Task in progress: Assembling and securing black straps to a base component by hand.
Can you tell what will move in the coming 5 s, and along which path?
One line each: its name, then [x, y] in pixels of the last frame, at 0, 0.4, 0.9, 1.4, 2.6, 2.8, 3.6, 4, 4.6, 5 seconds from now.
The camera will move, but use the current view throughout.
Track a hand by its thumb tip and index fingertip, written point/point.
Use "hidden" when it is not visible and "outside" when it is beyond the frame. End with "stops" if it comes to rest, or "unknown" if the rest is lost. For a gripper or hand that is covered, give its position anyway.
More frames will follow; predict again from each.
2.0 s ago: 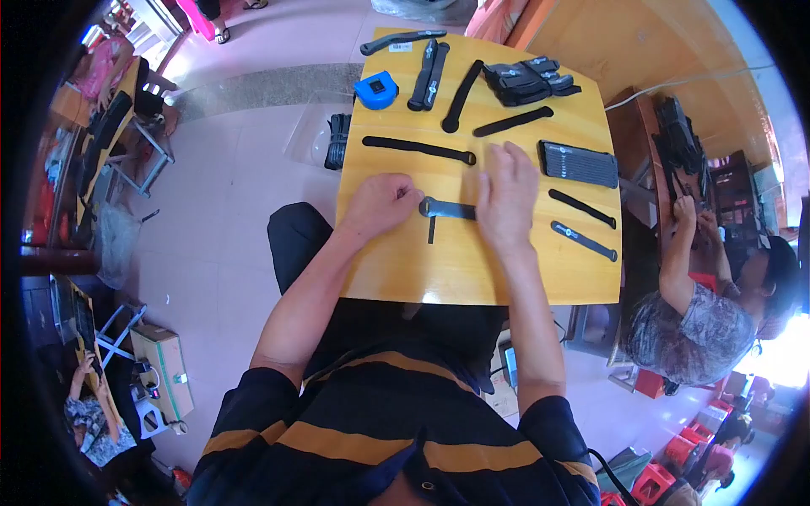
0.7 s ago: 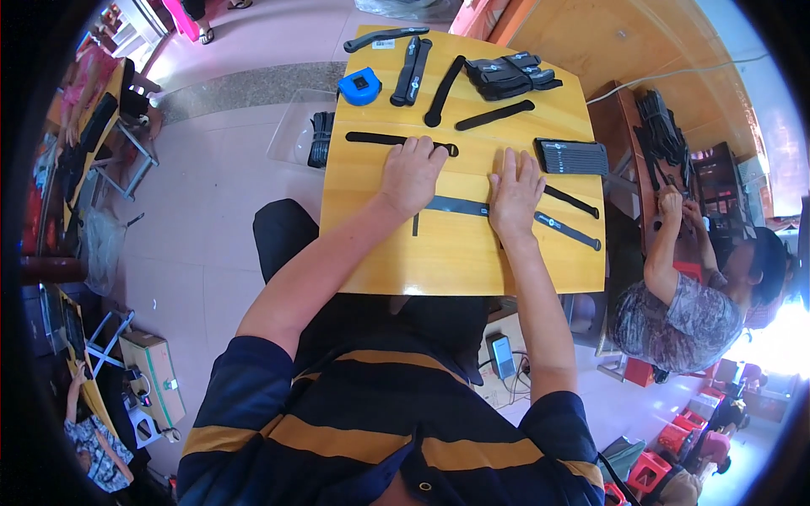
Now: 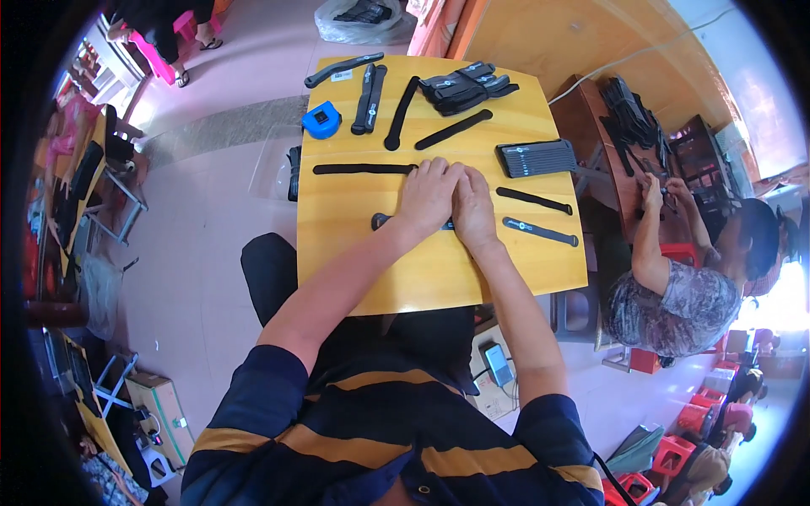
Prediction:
black strap with glossy logo side: [372, 168] [372, 168] [372, 168] [372, 168] [368, 179] [371, 176] [327, 213] [320, 261] [368, 326] [395, 301]
left hand: [453, 184]/[459, 169] [408, 186]/[420, 167] [387, 187]/[392, 173] [387, 185]/[391, 164] [379, 179]/[383, 172] [376, 174]/[381, 170] [331, 207]/[330, 201] [335, 275]/[332, 265] [370, 337]/[371, 329] [363, 289]/[371, 282]
right hand: [456, 190]/[456, 169] [462, 187]/[459, 167] [465, 184]/[462, 170] [553, 166]/[581, 150] [515, 176]/[529, 137] [485, 210]/[496, 170] [437, 283]/[438, 255] [417, 286]/[417, 259] [399, 311]/[393, 275] [402, 304]/[397, 306]

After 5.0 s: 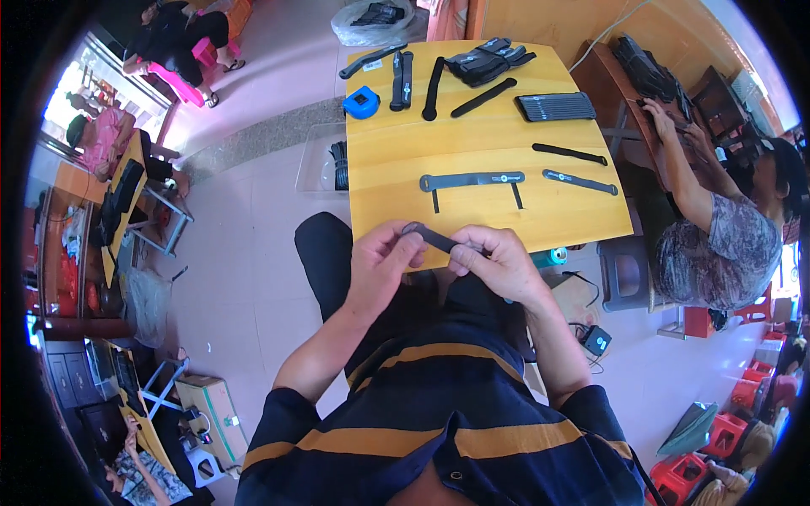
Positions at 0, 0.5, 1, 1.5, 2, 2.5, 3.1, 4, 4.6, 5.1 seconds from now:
black strap with glossy logo side: [448, 245] [452, 238] [470, 237] [478, 205] [475, 194] [478, 202] [466, 220] [466, 233] [475, 201] [474, 188]
left hand: [416, 236]/[423, 232] [416, 226]/[428, 223] [424, 232]/[425, 230] [418, 208]/[419, 215] [417, 203]/[414, 209] [406, 207]/[407, 205] [383, 225]/[387, 222] [390, 228]/[396, 226] [416, 208]/[416, 205] [416, 196]/[416, 189]
right hand: [455, 249]/[450, 254] [459, 249]/[455, 238] [492, 244]/[497, 242] [522, 205]/[524, 203] [525, 191]/[524, 190] [544, 207]/[544, 205] [539, 239]/[529, 230] [529, 235]/[519, 225] [535, 194]/[534, 193] [527, 180]/[524, 183]

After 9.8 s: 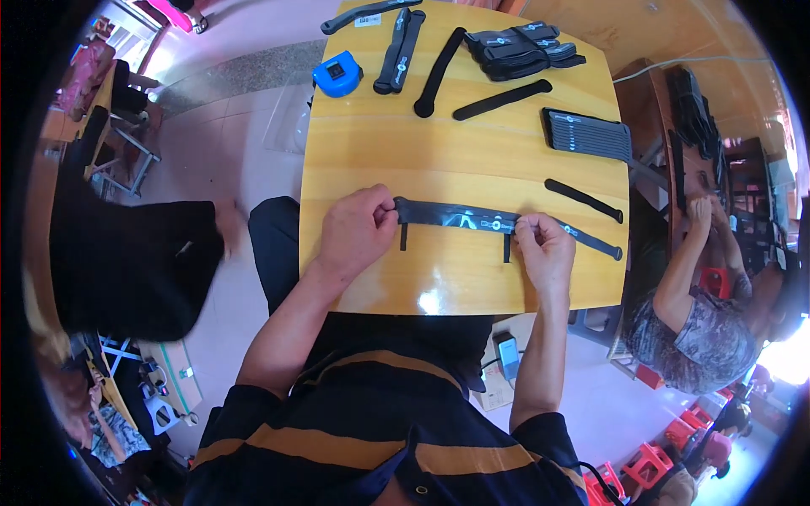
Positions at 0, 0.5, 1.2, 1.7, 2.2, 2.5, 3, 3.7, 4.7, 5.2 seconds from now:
left hand: [389, 213]/[386, 209] [390, 213]/[385, 209] [392, 207]/[386, 204] [394, 206]/[389, 203] [398, 203]/[392, 202] [396, 200]/[393, 199] [410, 182]/[409, 179] [456, 171]/[457, 167] [437, 169]/[438, 166] [401, 206]/[404, 202]
right hand: [521, 223]/[519, 225] [521, 222]/[522, 224] [524, 217]/[527, 222] [509, 201]/[526, 175] [438, 162]/[464, 129] [490, 174]/[520, 144] [497, 176]/[518, 143] [496, 166]/[504, 133] [521, 160]/[527, 147] [573, 217]/[581, 207]

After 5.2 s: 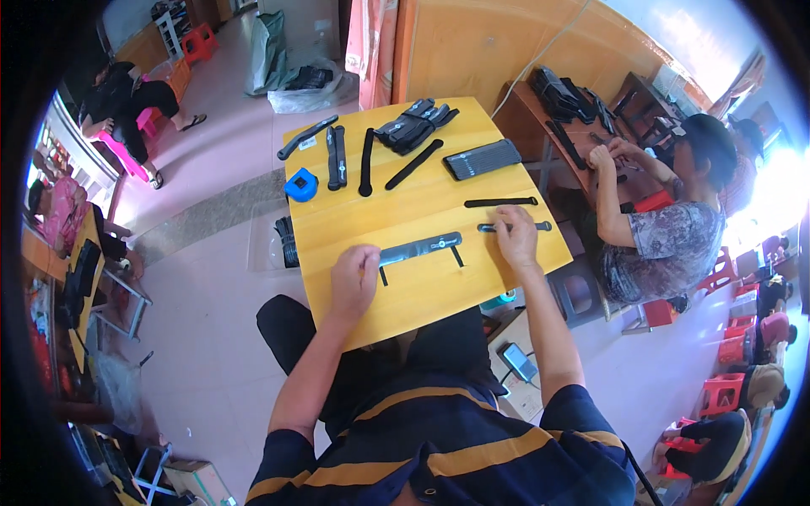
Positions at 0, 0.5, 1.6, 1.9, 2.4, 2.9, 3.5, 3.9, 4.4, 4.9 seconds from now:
black strap with glossy logo side: [515, 228] [512, 231] [441, 298] [424, 283] [422, 262] stops
left hand: [373, 257]/[375, 255] [397, 302]/[398, 299] [408, 317]/[411, 317] [380, 303]/[386, 299] [370, 280]/[374, 285] [368, 280]/[368, 290] [369, 277]/[366, 284] stops
right hand: [500, 220]/[501, 210] [507, 234]/[512, 229] [484, 279]/[486, 276] [478, 265]/[477, 266] [470, 247]/[471, 247] stops

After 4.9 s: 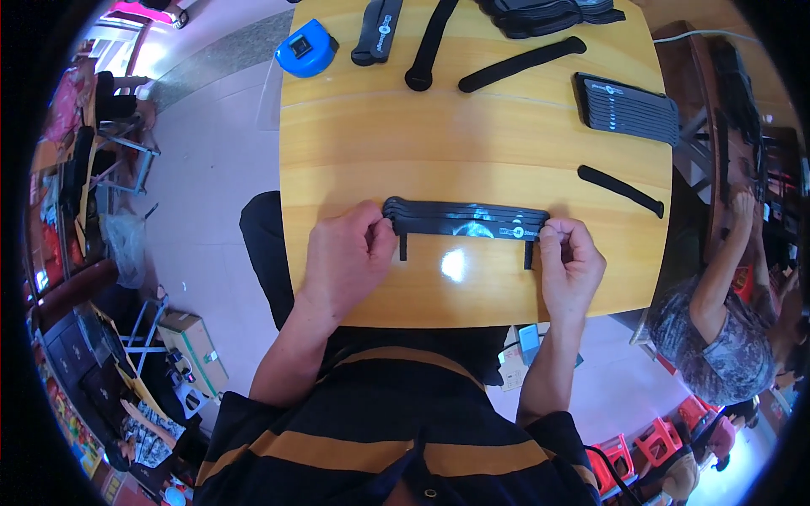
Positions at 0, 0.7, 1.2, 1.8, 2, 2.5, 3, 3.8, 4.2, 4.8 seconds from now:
black strap with glossy logo side: [467, 228] [469, 223] [473, 217] [469, 209] stops
left hand: [386, 224]/[376, 234] [387, 221]/[378, 231] [390, 211]/[382, 220] [365, 187]/[358, 196] [391, 152]/[385, 157] [458, 157]/[454, 150] [445, 157]/[450, 146] [465, 159]/[472, 127] [426, 159]/[428, 126] [413, 156]/[413, 129]
right hand: [548, 227]/[547, 227] [546, 222]/[548, 227] [549, 214]/[553, 225] [567, 206]/[575, 209] [535, 178]/[555, 147] [475, 140]/[492, 105] [498, 141]/[520, 112] [513, 147]/[528, 118] [517, 149]/[532, 124] [612, 176]/[632, 154]

